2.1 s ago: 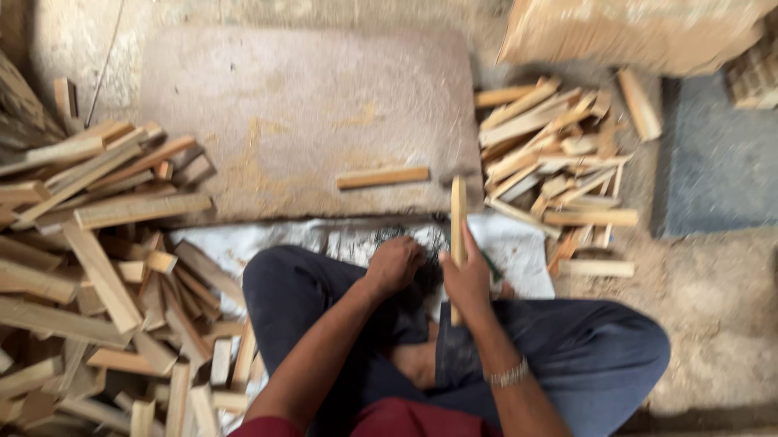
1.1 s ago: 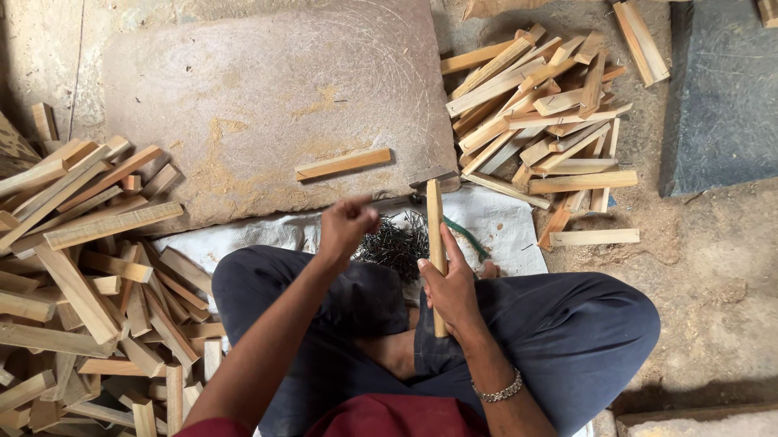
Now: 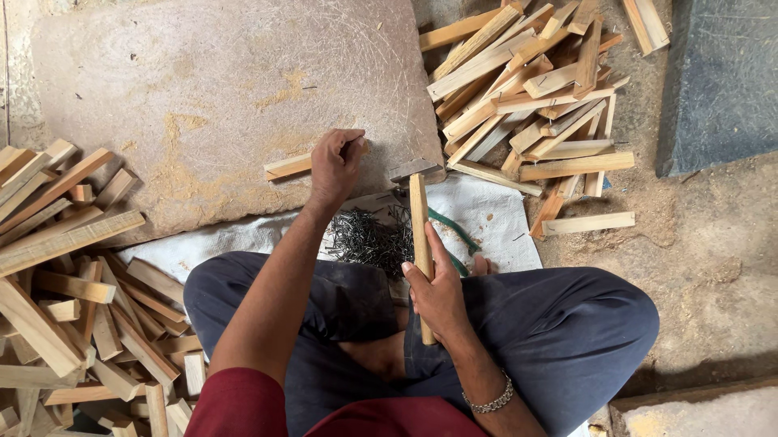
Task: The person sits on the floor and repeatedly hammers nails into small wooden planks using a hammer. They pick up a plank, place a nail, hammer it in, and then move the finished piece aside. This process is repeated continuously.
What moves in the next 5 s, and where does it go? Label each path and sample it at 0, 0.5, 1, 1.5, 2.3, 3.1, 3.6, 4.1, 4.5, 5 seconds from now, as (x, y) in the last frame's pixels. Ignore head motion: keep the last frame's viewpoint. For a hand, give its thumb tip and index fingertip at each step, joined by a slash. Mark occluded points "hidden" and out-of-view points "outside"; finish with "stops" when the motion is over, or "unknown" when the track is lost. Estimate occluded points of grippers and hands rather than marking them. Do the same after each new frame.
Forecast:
wooden-handled hammer: (421, 234) (405, 199) (393, 158) (387, 167) (403, 241) (409, 234) (406, 242) (408, 245) (418, 245) (406, 201)
small wooden plank: (306, 164) (305, 162) (302, 162) (310, 159) (320, 157) (446, 108) (539, 71) stops
pale yellow wooden plank: (70, 243) (70, 243) (70, 243) (70, 243) (70, 243) (70, 243) (78, 239) (265, 169) (338, 149) (310, 155)
left hand: (361, 136)/(362, 134) (364, 144)/(352, 117) (360, 146)/(328, 103) (342, 146)/(324, 106) (301, 177)/(294, 132) (316, 210)/(305, 187) (97, 243)/(96, 233) (257, 177)/(263, 168) (333, 136)/(340, 130) (385, 258)/(381, 251)
right hand: (404, 266)/(426, 224) (399, 249)/(418, 205) (387, 219)/(405, 175) (384, 221)/(397, 180) (390, 265)/(409, 225) (400, 262)/(417, 227) (393, 265)/(406, 227) (400, 262)/(400, 242) (409, 263)/(408, 245) (388, 229)/(407, 198)

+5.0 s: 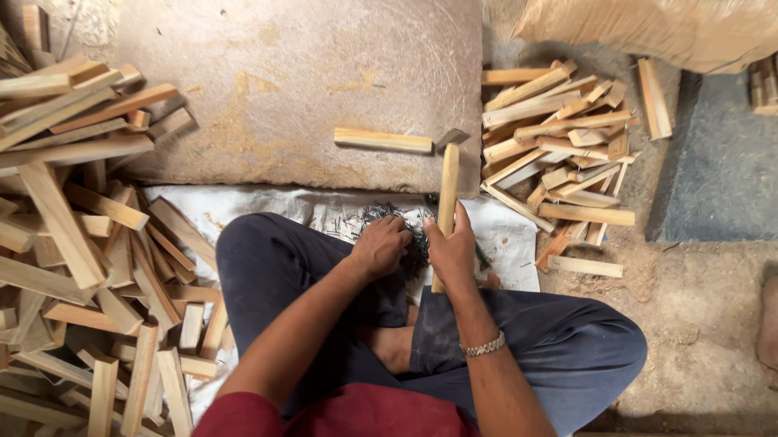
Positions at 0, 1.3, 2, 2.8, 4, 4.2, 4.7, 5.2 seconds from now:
wooden-handled hammer: (447, 200) (464, 237) (459, 235) (464, 148) (458, 226) (459, 230) (456, 226) (443, 186)
pale yellow wooden plank: (383, 141) (383, 141) (383, 141) (369, 128) (375, 136) (419, 118) (379, 141) (379, 141)
left hand: (405, 252)/(404, 244) (411, 139)/(416, 135) (418, 139)/(419, 136) (418, 145)/(409, 103) (419, 134)/(437, 111) (407, 92)/(406, 78) (387, 204)/(381, 185) (405, 246)/(403, 245)
right hand: (426, 221)/(446, 199) (445, 254)/(452, 235) (439, 256)/(459, 233) (442, 198)/(467, 164) (442, 251)/(467, 217) (443, 254)/(468, 221) (439, 253)/(465, 219) (428, 211)/(452, 176)

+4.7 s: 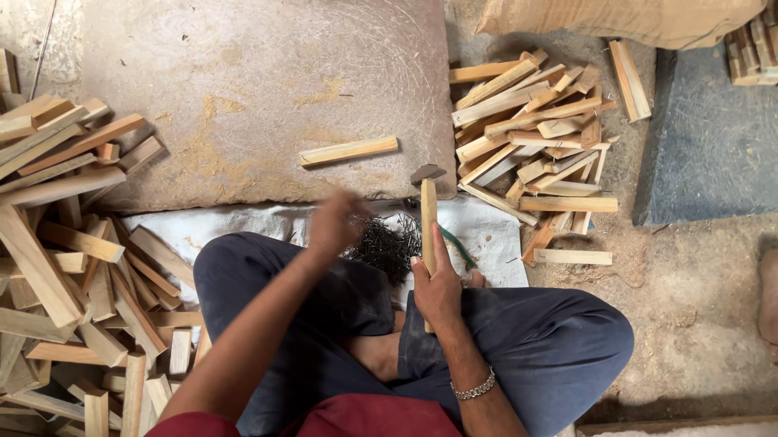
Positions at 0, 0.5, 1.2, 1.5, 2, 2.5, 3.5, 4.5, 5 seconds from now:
wooden-handled hammer: (429, 231) (412, 191) (429, 237) (433, 240) (432, 234) (430, 231) (425, 148) (419, 224) (416, 236)
pale yellow wooden plank: (349, 151) (349, 151) (349, 151) (349, 151) (349, 151) (349, 151) (331, 145) (333, 146) (412, 119)
left hand: (362, 214)/(354, 195) (384, 254)/(382, 253) (373, 228)/(375, 219) (388, 242)/(393, 237) (384, 139)/(386, 139) (382, 138)/(385, 137) (387, 144)/(376, 112) (377, 141)/(366, 104) (384, 134)/(373, 96)
right hand: (414, 260)/(438, 223) (399, 219)/(421, 180) (415, 268)/(438, 228) (418, 266)/(441, 227) (419, 259)/(441, 226) (417, 258)/(439, 225) (405, 197)/(429, 160) (407, 242)/(437, 205) (407, 250)/(423, 225)

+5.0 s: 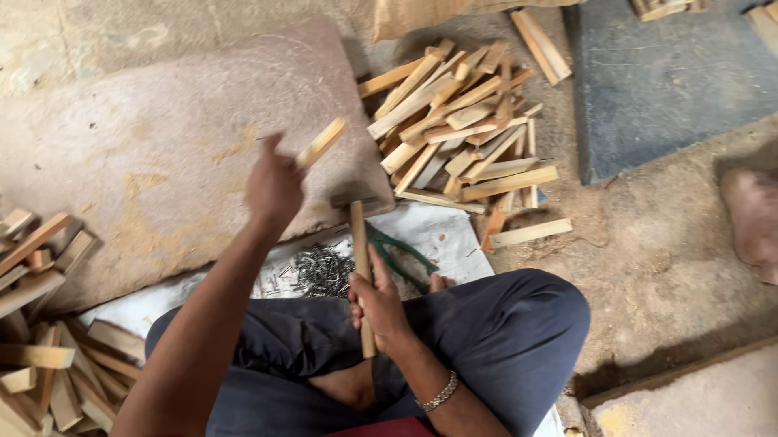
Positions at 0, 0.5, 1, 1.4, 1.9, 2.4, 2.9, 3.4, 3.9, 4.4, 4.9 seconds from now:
wooden-handled hammer: (361, 260) (365, 272) (369, 259) (368, 257) (367, 262) (370, 265) (370, 257) (355, 240) (367, 257) (377, 261) (376, 262)
orange-brown wooden plank: hidden hidden hidden hidden hidden (236, 204) (263, 206) stops
left hand: (302, 168)/(279, 135) (380, 181)/(369, 157) (111, 329)/(126, 318) (156, 355)/(167, 341) (132, 308)/(121, 307) (283, 190)/(291, 175) (341, 256)/(341, 256) (348, 283)/(345, 278) (322, 258)/(324, 248) (325, 239)/(334, 228) (308, 186)/(311, 189)
right hand: (352, 277)/(368, 245) (360, 276)/(368, 247) (362, 273)/(375, 240) (362, 273)/(373, 240) (360, 279)/(373, 245) (362, 279)/(374, 245) (362, 272)/(375, 240) (346, 262)/(361, 222) (357, 286)/(377, 242) (367, 287)/(385, 248) (364, 287)/(384, 249)

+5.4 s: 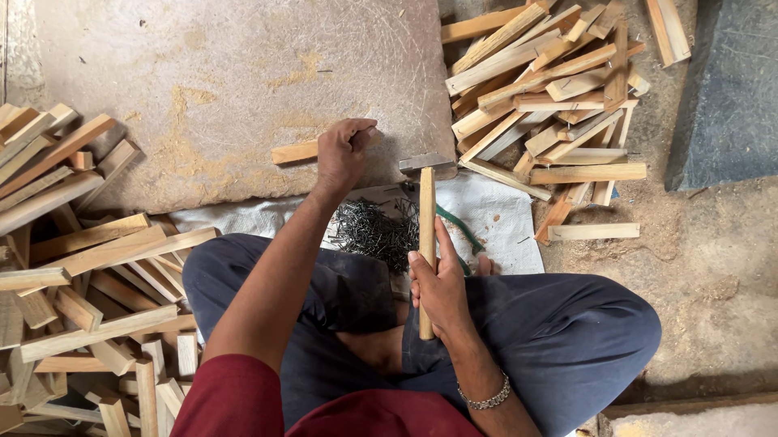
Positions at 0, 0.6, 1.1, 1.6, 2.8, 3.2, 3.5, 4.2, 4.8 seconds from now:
wooden-handled hammer: (427, 231) (426, 227) (393, 174) (413, 152) (429, 232) (427, 229) (412, 217) (425, 234) (430, 231)
orange-brown wooden plank: (312, 151) (312, 151) (307, 147) (310, 144) (343, 132) (332, 149) stops
left hand: (369, 128)/(373, 125) (377, 131)/(379, 126) (378, 134)/(352, 92) (358, 130)/(337, 85) (310, 107)/(297, 102) (339, 194)/(339, 185) (387, 250)/(382, 243) (374, 215)/(375, 215) (375, 167)/(375, 164)
right hand: (411, 256)/(436, 218) (409, 256)/(434, 217) (388, 218)/(405, 172) (396, 209)/(417, 176) (413, 258)/(437, 219) (411, 255)/(435, 216) (400, 248)/(421, 206) (410, 260)/(434, 218) (414, 255)/(437, 216)

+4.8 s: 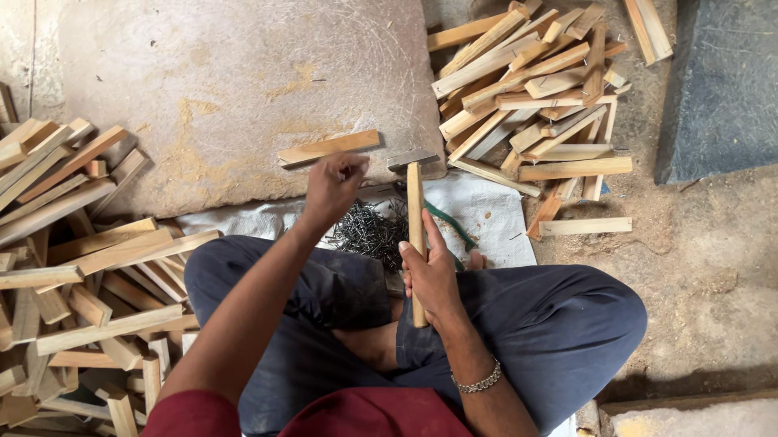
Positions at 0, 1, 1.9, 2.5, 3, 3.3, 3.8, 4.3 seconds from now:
wooden-handled hammer: (416, 225) (412, 221) (391, 123) (389, 144) (404, 231) (403, 228) (404, 237) (407, 226)
orange-brown wooden plank: (329, 148) (329, 148) (307, 145) (310, 143) (327, 142) (363, 119) hidden hidden
left hand: (364, 166)/(365, 164) (371, 128)/(372, 127) (363, 137)/(337, 89) (357, 140)/(340, 88) (338, 140)/(323, 106) (338, 133)/(336, 98) (473, 150)/(482, 106) (159, 231)/(159, 215)
right hand: (400, 247)/(423, 210) (397, 244)/(422, 210) (385, 195)/(406, 151) (390, 207)/(404, 169) (393, 250)/(415, 219) (390, 244)/(410, 213) stops

